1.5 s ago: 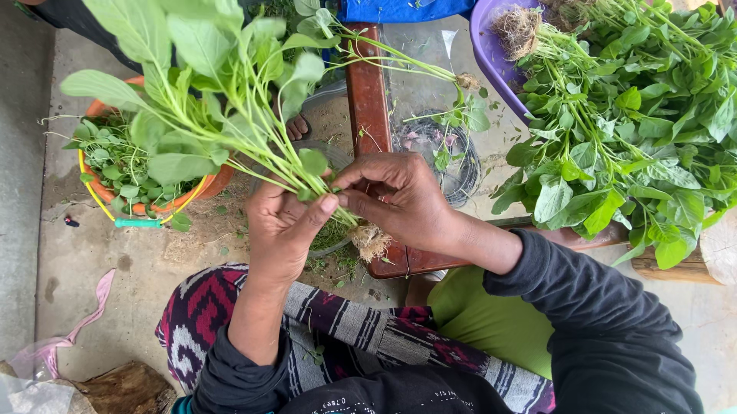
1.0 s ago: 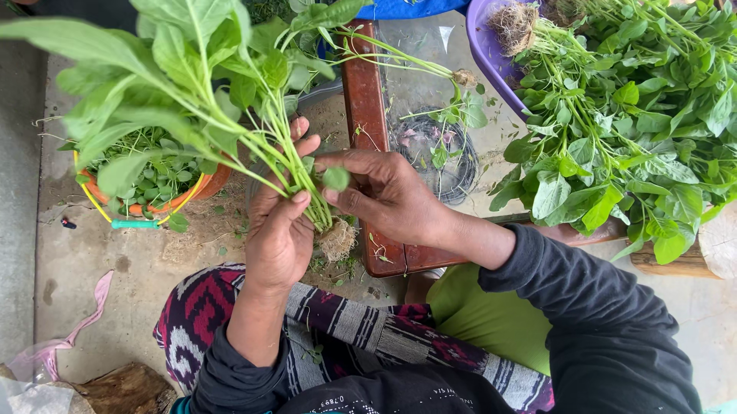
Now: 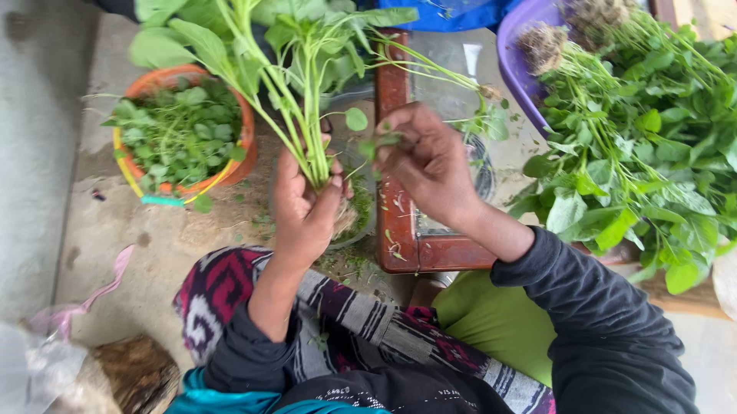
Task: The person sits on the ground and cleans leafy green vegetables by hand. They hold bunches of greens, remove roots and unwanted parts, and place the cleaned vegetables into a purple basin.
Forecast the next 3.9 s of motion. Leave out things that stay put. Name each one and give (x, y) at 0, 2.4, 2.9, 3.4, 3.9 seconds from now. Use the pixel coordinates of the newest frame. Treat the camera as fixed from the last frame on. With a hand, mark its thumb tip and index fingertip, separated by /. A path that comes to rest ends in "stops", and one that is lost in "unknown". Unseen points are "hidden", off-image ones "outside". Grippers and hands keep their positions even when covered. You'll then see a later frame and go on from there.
bunch of leafy greens with roots: (288, 80) hidden (283, 36) (290, 44) (200, 72)

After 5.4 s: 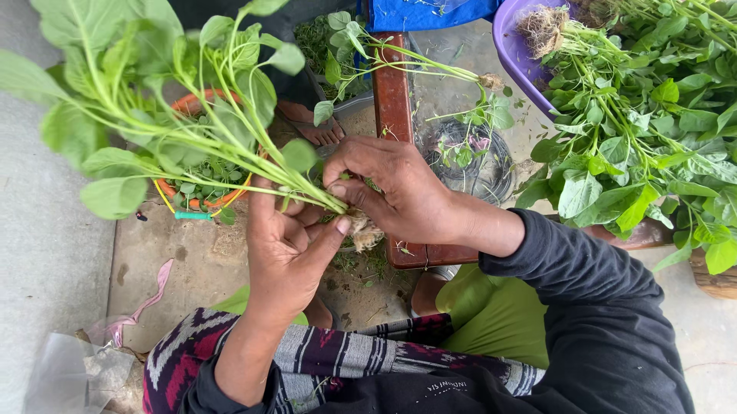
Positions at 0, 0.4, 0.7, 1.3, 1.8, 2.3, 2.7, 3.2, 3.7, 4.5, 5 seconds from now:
bunch of leafy greens with roots: (196, 121) (203, 111) (226, 111) (290, 83) (217, 104) (290, 92) (295, 95) (270, 89) (313, 89) (268, 99) (283, 91)
left hand: (344, 222)/(296, 155) (327, 226)/(289, 157) (326, 229)/(308, 154) (317, 211)/(301, 164) (306, 223)/(290, 185) (329, 214)/(314, 170) (327, 212)/(317, 183) (313, 205)/(303, 181) (323, 209)/(311, 183) (310, 209)/(292, 177) (317, 201)/(299, 180)
right hand: (339, 188)/(336, 182) (348, 190)/(324, 151) (334, 205)/(318, 160) (339, 199)/(340, 183) (343, 226)/(314, 201) (336, 180)/(316, 155) (348, 148)/(354, 154) (340, 210)/(318, 179) (353, 145)/(347, 129) (333, 207)/(313, 168) (330, 204)/(322, 187)

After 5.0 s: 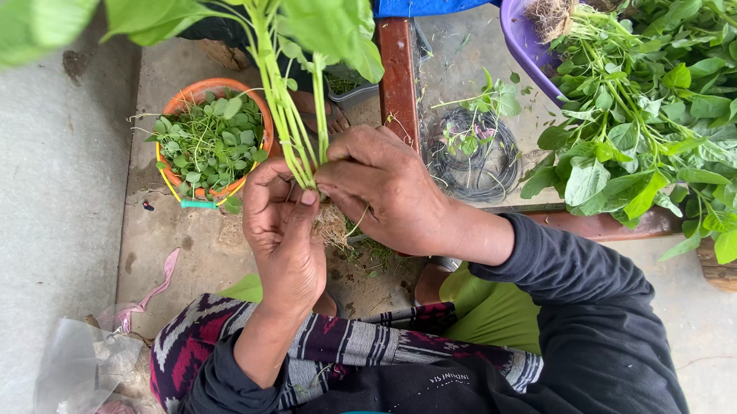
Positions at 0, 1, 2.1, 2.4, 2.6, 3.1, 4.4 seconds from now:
bunch of leafy greens with roots: (276, 80) (354, 85) (315, 96) (271, 95) (239, 97) (259, 95) (277, 92)
left hand: (315, 193)/(297, 172) (337, 209)/(330, 179) (328, 207)/(332, 187) (302, 195)/(310, 175) (303, 193)/(306, 168) (297, 193)/(303, 167) (346, 203)/(332, 176)
right hand: (328, 196)/(319, 178) (357, 154)/(348, 132) (347, 157)/(341, 130) (338, 151)/(348, 126) (323, 205)/(326, 166) (338, 162)/(323, 137) (337, 167)/(320, 148)

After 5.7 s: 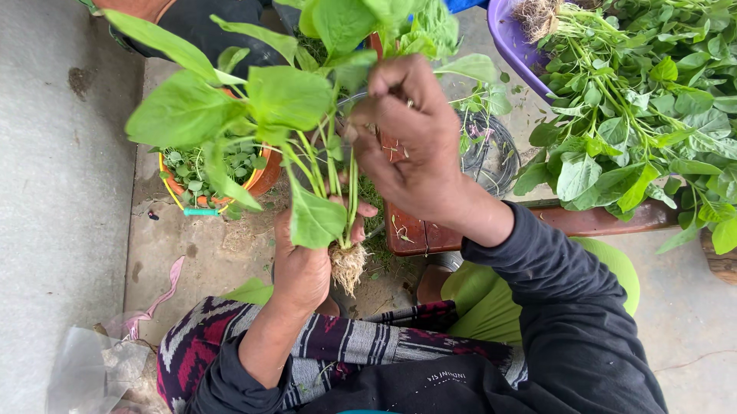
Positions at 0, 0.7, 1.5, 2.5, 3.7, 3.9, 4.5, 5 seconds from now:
bunch of leafy greens with roots: (299, 109) (284, 113) (248, 106) (313, 107) (321, 110) (326, 112) (324, 113) (177, 128)
left hand: (331, 209)/(346, 186) (296, 197)/(319, 188) (297, 190)/(306, 148) (329, 206)/(349, 209) (335, 199)/(354, 200) (337, 200)/(357, 206) (331, 195)/(354, 193) (257, 192)/(270, 167)
right hand: (357, 130)/(356, 126) (323, 171)/(310, 154) (336, 153)/(329, 124) (339, 201)/(329, 164) (332, 196)/(324, 176) (344, 174)/(344, 157) (350, 157)/(334, 143) (354, 152)/(350, 141)

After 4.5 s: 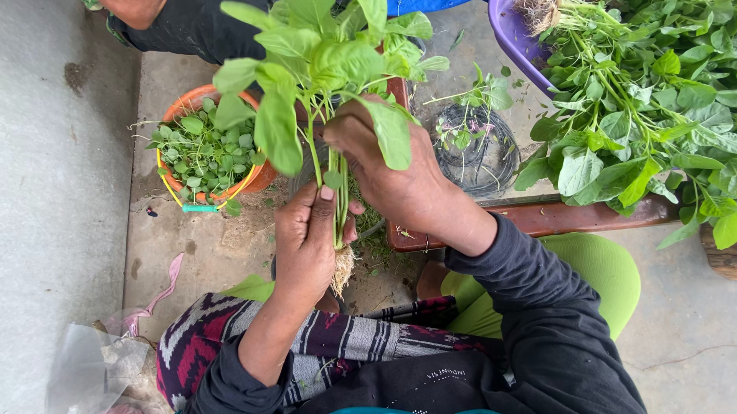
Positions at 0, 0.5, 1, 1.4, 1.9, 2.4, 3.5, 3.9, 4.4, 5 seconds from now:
bunch of leafy greens with roots: (322, 103) (172, 118) (183, 123) (203, 120) (227, 122) (234, 123) (255, 127) (256, 133) (248, 124) (153, 122)
left hand: (329, 188)/(352, 186) (254, 184)/(267, 159) (272, 200)/(292, 181) (279, 202)/(303, 201) (287, 207)/(313, 213) (289, 205)/(311, 214) (312, 204)/(323, 193) (307, 197)/(307, 180) (315, 198)/(310, 188) (253, 168)/(255, 162)
right hand: (348, 149)/(332, 134) (353, 144)/(348, 133) (339, 158)/(317, 138) (341, 154)/(318, 136) (347, 171)/(326, 155) (338, 190)/(334, 185) (334, 188)/(336, 171) (331, 185)/(334, 164) (349, 171)/(336, 158) (316, 189)/(318, 177)

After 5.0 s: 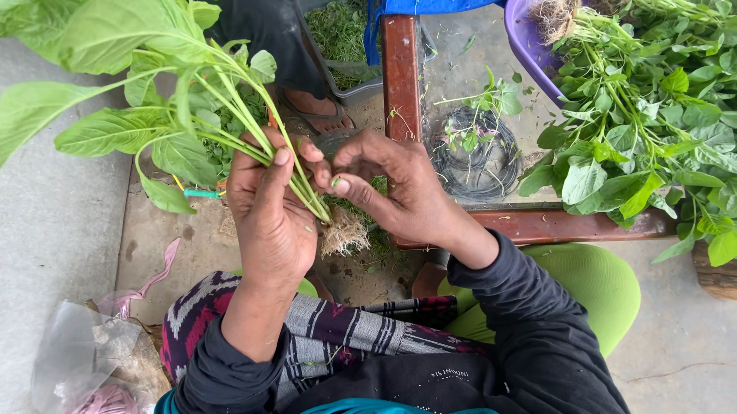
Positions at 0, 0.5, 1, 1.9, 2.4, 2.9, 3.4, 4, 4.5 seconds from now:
bunch of leafy greens with roots: (190, 98) (157, 95) (149, 87) (207, 96) (210, 97) (220, 96) (225, 109) (201, 102) (202, 154)
left hand: (282, 153)/(285, 146) (266, 145)/(271, 131) (258, 147)/(265, 127) (301, 162)/(321, 155) (294, 158)/(316, 154) (317, 149)/(324, 122) (309, 146)/(315, 118) (263, 150)/(275, 114) (335, 173)/(312, 149)
right hand: (341, 179)/(343, 167) (334, 177)/(328, 154) (361, 160)/(356, 144) (359, 188)/(359, 177) (365, 191)/(364, 179) (382, 158)/(384, 148) (363, 179)/(361, 171) (343, 211)/(338, 183) (373, 180)/(375, 153)

